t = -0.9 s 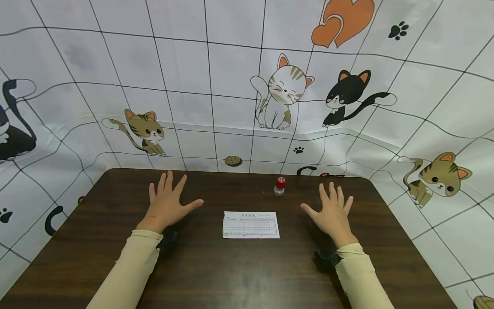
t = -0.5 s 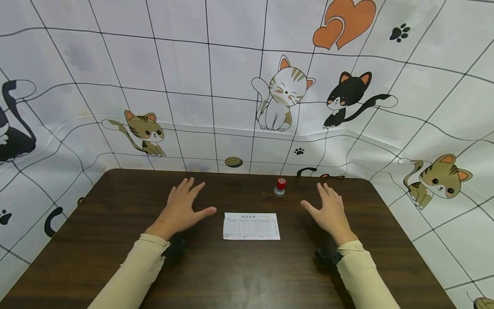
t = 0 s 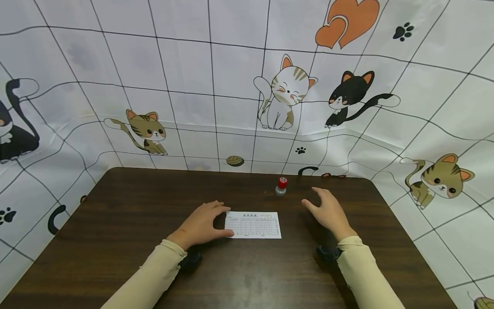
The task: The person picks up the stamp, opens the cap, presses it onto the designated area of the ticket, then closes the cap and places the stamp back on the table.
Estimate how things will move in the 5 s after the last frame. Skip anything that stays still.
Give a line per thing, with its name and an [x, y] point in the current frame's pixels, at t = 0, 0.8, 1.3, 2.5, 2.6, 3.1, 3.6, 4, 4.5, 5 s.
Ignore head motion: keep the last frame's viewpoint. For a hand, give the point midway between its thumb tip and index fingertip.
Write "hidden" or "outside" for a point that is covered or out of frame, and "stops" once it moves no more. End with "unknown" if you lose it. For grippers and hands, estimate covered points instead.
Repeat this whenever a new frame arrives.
left hand: [229, 220] [230, 221] [228, 216] [228, 214] [228, 214] [228, 214] [228, 214] [227, 211] [228, 201] [232, 199]
right hand: [304, 194] [306, 194] [307, 194] [279, 183] [279, 183] [278, 183] [283, 184] [287, 184] stops

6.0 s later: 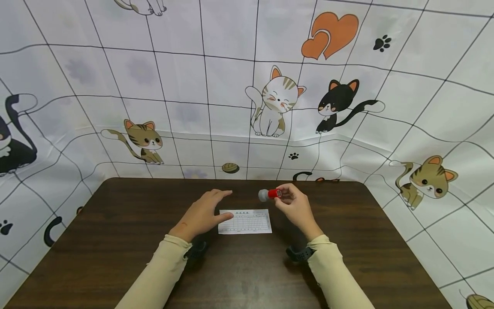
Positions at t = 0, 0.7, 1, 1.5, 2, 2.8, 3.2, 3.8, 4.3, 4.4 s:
red and grey stamp: [271, 194] [262, 197] [258, 200] [253, 205] [249, 208] [248, 212] stops
round grey stamp cap: [262, 196] [253, 199] [249, 202] [242, 206] [239, 209] [236, 213] stops
left hand: [230, 203] [232, 202] [233, 203] [236, 205] [237, 208] [236, 215] stops
right hand: [273, 194] [264, 198] [260, 200] [255, 206] [252, 209] [249, 212] stops

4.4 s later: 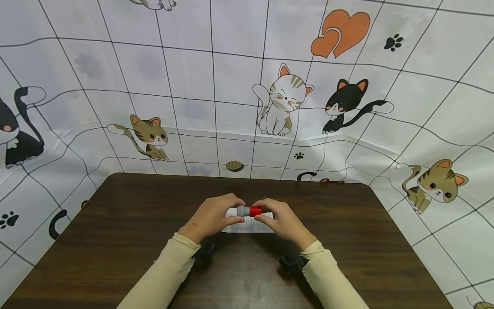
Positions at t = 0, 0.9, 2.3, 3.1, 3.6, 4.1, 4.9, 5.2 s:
red and grey stamp: [253, 211] [254, 209] [253, 206] [254, 205] [254, 204] [256, 201] [260, 198] [262, 197]
round grey stamp cap: [240, 211] [240, 209] [239, 207] [239, 206] [238, 205] [236, 200] [231, 195] [229, 194]
left hand: [242, 213] [242, 210] [241, 208] [241, 207] [240, 206] [238, 201] [232, 195] [230, 195]
right hand: [250, 213] [251, 211] [251, 208] [251, 208] [251, 206] [256, 202] [260, 200] [262, 199]

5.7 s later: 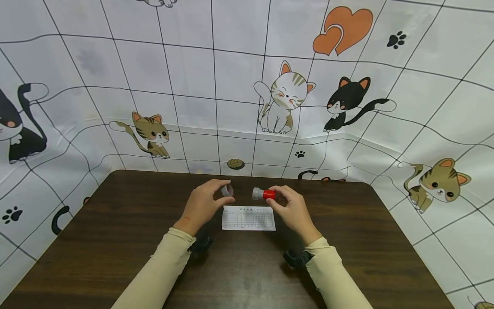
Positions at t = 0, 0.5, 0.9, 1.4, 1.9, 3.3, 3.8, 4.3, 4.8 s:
round grey stamp cap: [227, 191] [226, 190] [224, 188] [220, 187] [216, 186] [212, 191] stops
left hand: [229, 191] [227, 191] [225, 189] [219, 187] [216, 185] [210, 188] [226, 195] [231, 207] [231, 218]

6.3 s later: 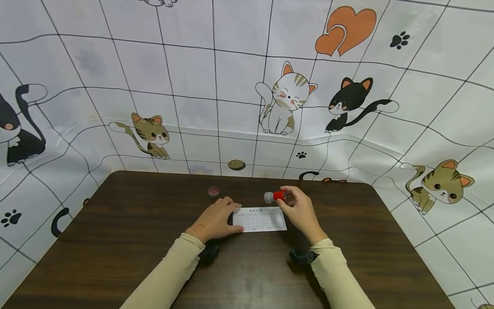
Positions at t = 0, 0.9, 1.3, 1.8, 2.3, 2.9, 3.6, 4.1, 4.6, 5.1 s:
red and grey stamp: [275, 197] [276, 195] [276, 197] [278, 196] [279, 196] [279, 194] [283, 199] [276, 205] [274, 208] [274, 211]
right hand: [276, 195] [275, 193] [274, 193] [275, 193] [276, 193] [278, 192] [280, 195] [272, 202] [269, 207] [268, 209]

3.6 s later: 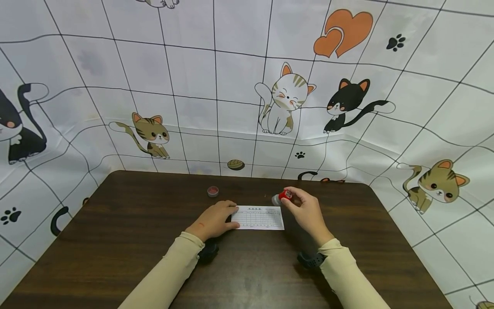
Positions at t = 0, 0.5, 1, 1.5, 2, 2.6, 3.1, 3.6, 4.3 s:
red and grey stamp: [282, 198] [275, 204] [273, 208] [273, 211] stops
right hand: [279, 195] [271, 201] [268, 206] [267, 209] [267, 209] [266, 207] [266, 206] [266, 207] [266, 211]

